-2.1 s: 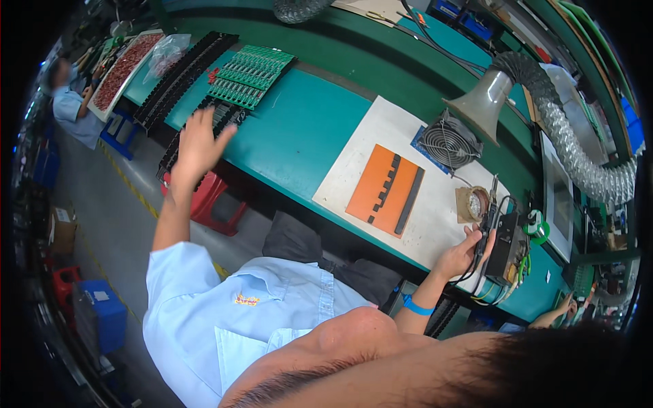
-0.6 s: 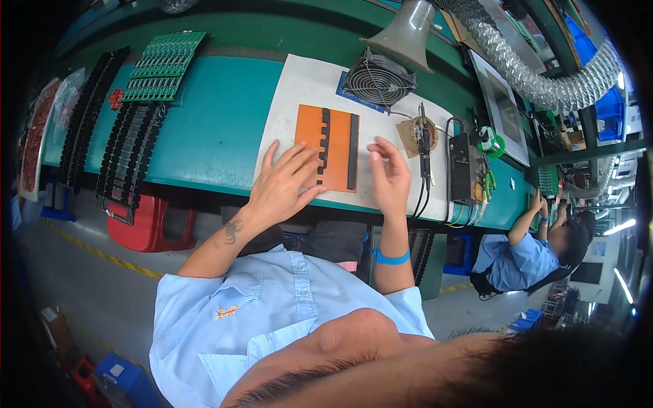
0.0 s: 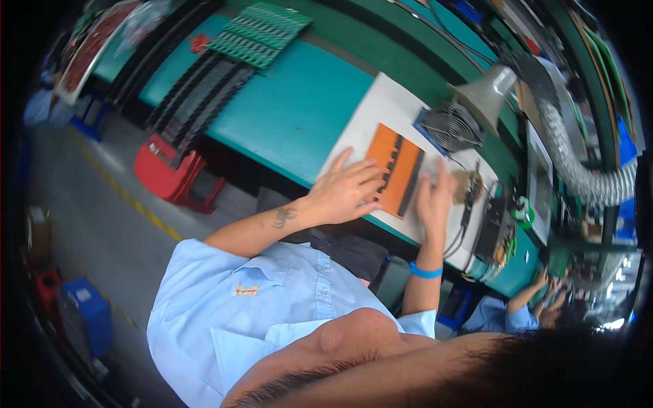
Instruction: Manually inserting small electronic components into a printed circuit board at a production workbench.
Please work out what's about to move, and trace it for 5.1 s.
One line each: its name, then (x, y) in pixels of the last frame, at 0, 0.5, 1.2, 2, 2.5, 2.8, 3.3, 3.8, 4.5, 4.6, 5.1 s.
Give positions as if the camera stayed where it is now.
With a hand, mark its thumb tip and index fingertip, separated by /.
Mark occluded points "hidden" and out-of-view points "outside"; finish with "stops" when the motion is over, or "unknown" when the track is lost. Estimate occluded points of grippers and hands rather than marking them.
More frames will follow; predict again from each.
bunch of small red components: (200, 43) (200, 43) (200, 43) (200, 43) (198, 41) (230, 48) (323, 80) (358, 132) stops
left hand: (376, 204)/(379, 183) (365, 193)/(373, 166) (349, 185)/(346, 149) (196, 53)/(193, 31) (206, 47)/(202, 40) (200, 27)/(193, 35) (346, 79)/(336, 81) (361, 129)/(361, 106) (237, 31)/(214, 21) (238, 30)/(214, 22) (233, 7)/(216, 2)
right hand: (427, 177)/(437, 161) (421, 186)/(423, 179) (429, 190)/(423, 183) (448, 193)/(437, 178) (444, 192)/(434, 179) (443, 194)/(433, 180) (438, 194)/(429, 179) (432, 188)/(427, 178) (369, 142)/(367, 133) (372, 139)/(369, 133) (378, 131)/(375, 123)

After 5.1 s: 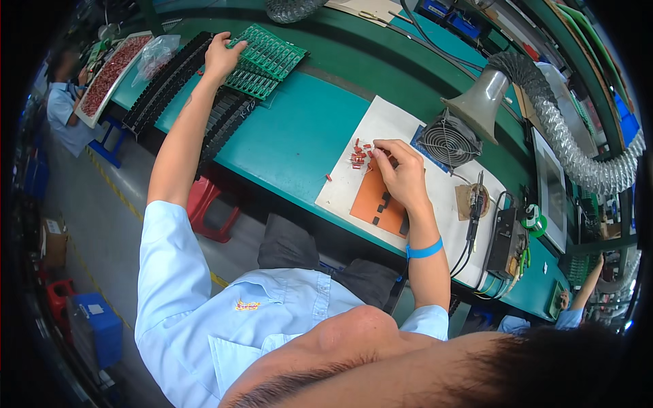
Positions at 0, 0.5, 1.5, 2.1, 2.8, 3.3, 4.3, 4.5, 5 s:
green circuit board panel: (267, 52) (327, 95) (356, 192) (367, 218) (370, 222) stops
small red leaded component: (371, 152) (411, 137) (398, 206) (371, 205) (367, 204) (365, 204) (356, 178) (355, 177) (350, 175)
left hand: (243, 41)/(228, 36) (284, 116)/(287, 103) (334, 229)/(339, 188) (345, 234)/(362, 207) (347, 238)/(366, 217) (347, 242)/(363, 218) (320, 185)/(361, 193) (318, 183)/(359, 192) (315, 181)/(355, 189)
right hand: (378, 152)/(376, 145) (413, 138)/(416, 130) (400, 211)/(404, 201) (376, 213)/(376, 204) (368, 213)/(370, 205) (364, 210)/(369, 204) (360, 184)/(365, 178) (360, 182)/(364, 176) (355, 180)/(358, 173)

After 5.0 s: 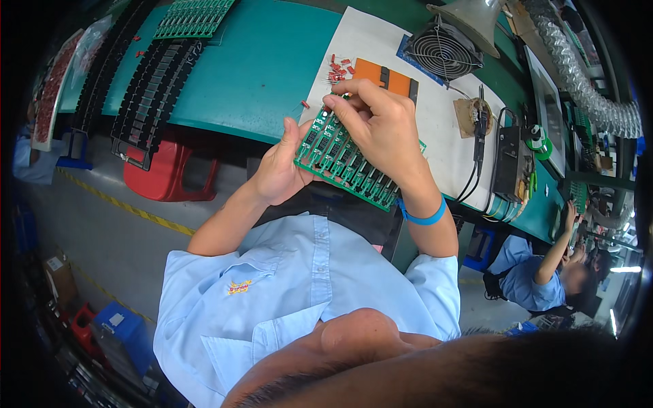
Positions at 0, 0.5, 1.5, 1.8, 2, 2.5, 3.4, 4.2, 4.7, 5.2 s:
green circuit board panel: (359, 153) (328, 167) (312, 155) (323, 153) (326, 155) (326, 157) (331, 162) (326, 154) (324, 146) (324, 148)
small red leaded component: (330, 98) (294, 128) (278, 127) (301, 128) (304, 130) (304, 131) (314, 137) (290, 126) (294, 123) (296, 126)
small red leaded component: hidden (376, 70) (327, 118) (316, 138) (319, 142) (321, 143) (321, 143) (301, 130) (306, 126) (309, 129)
small red leaded component: hidden hidden hidden hidden hidden hidden hidden (350, 90) (331, 138) (325, 141)
left hand: (287, 114)/(337, 114) (272, 147)/(296, 138) (271, 158)/(287, 140) (295, 161)/(307, 145) (299, 163)/(310, 149) (298, 166)/(310, 147) (305, 171)/(316, 155) (287, 157)/(301, 141) (293, 156)/(304, 135) (294, 160)/(306, 138)
right hand: (336, 104)/(339, 95) (377, 82)/(378, 75) (332, 122)/(331, 114) (328, 146)/(326, 136) (329, 149)/(326, 140) (331, 152)/(328, 143) (331, 151)/(330, 145) (362, 91)/(359, 86) (342, 145)/(337, 136) (336, 147)/(331, 138)

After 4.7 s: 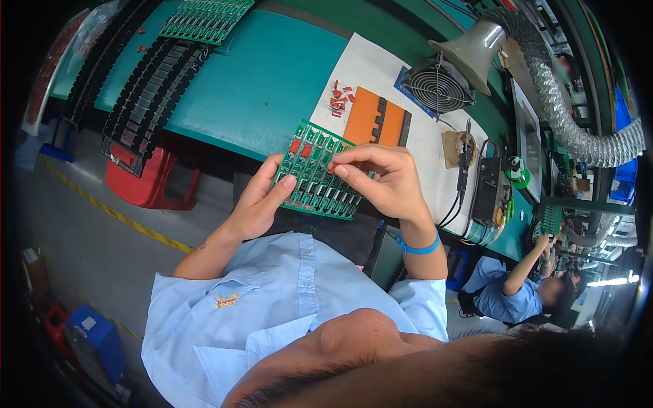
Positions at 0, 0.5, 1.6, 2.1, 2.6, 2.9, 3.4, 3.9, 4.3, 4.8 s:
green circuit board panel: (322, 171) (322, 173) (328, 178) (344, 167) (363, 163) (368, 165) stops
green circuit board panel: (200, 23) (200, 23) (200, 23) (200, 23) (213, 17) (215, 17) (201, 10) (201, 7) (206, 5) (206, 5)
small red leaded component: (295, 146) (297, 149) (300, 151) (302, 127) (342, 120) (351, 122) stops
small red leaded component: (306, 150) (309, 153) (312, 156) (314, 133) (352, 129) (360, 131) stops
small red leaded component: (332, 165) (325, 167) (322, 161) (326, 139) (360, 136) (368, 138) stops
left hand: (292, 178)/(303, 159) (292, 183)/(305, 162) (294, 183)/(305, 163) (293, 157)/(310, 140) (222, 6)/outside (230, 2)/outside outside outside outside outside
right hand: (341, 173)/(338, 164) (335, 174)/(331, 165) (336, 165)/(343, 149) (400, 168)/(395, 155) (422, 173)/(417, 162) (424, 181)/(418, 170) unknown

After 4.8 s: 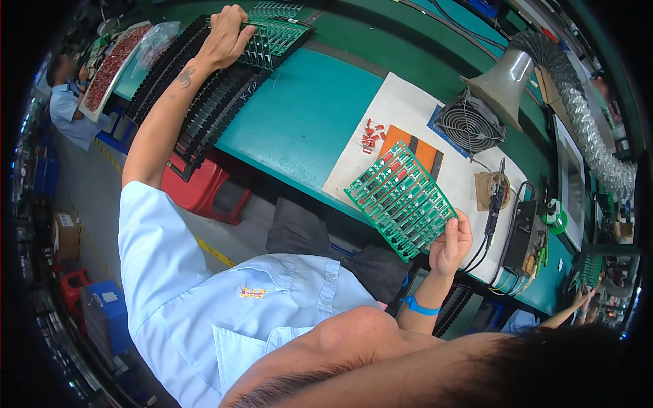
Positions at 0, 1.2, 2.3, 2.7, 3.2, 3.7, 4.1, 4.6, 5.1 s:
green circuit board panel: (287, 33) (287, 33) (282, 21) (276, 20) stops
green circuit board panel: (276, 10) (276, 10) (276, 10) (276, 10) (326, 22) (348, 11) outside (242, 48) (248, 49)
small red leaded component: (388, 159) hidden (379, 161) (378, 161) (367, 167) (369, 165) (376, 159) (383, 158) (384, 157)
small red leaded component: (396, 166) hidden (386, 169) (386, 170) (374, 177) (376, 173) (383, 167) (391, 166) (393, 166)
small red leaded component: (403, 173) hidden (394, 177) (393, 178) (382, 185) (383, 182) (391, 175) (399, 174) (400, 174)
left hand: (252, 26)/(247, 21) (281, 11)/outside (269, 18)/(288, 9) (326, 11)/(332, 6) (301, 17)/(327, 4) outside outside (221, 35)/(227, 34) (231, 35)/(239, 35)

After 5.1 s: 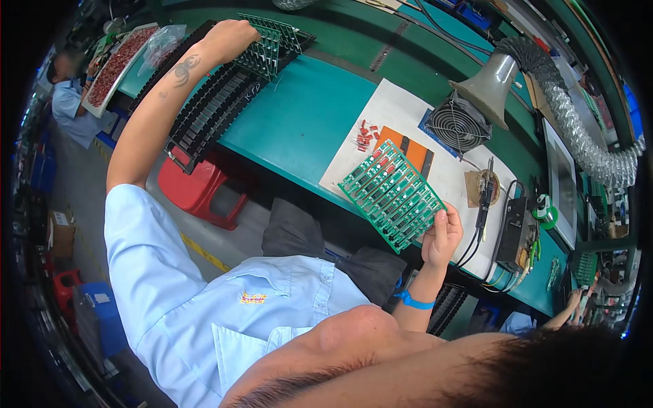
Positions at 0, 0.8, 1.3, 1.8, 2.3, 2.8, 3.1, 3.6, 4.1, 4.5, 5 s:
green circuit board panel: (392, 196) (383, 197) (322, 182) (327, 180) (349, 187) (350, 190) (352, 193) (354, 197) (354, 203) (342, 206) (318, 196)
small red leaded component: (377, 157) (363, 156) (283, 158) (292, 154) (323, 162) (327, 167) (330, 171) (334, 177) (333, 181) (316, 170) (282, 164)
small red leaded component: (386, 165) (372, 163) (296, 163) (304, 158) (335, 169) (340, 175) (342, 178) (347, 184) (346, 188) (326, 178) (293, 170)
small red leaded component: (393, 172) (380, 172) (304, 165) (311, 160) (342, 171) (346, 176) (349, 179) (353, 184) (352, 189) (334, 180) (301, 173)
small red leaded component: hidden hidden hidden (392, 136) (368, 182) (360, 184) (360, 184) (360, 185) (359, 187) (346, 180) (309, 177)
left hand: (237, 41)/(244, 41) (335, 203)/(346, 173) (293, 197)/(296, 166) (299, 195)/(309, 175) (327, 204)/(338, 183) unknown
right hand: (442, 212)/(437, 204) (438, 213)/(434, 203) (398, 159)/(401, 153) (393, 141)/(394, 139) (368, 189)/(368, 179) (362, 194)/(361, 180) (362, 194)/(362, 180) (363, 195)/(363, 181) (362, 195)/(366, 181) (351, 180)/(361, 175) (361, 155)/(370, 152)

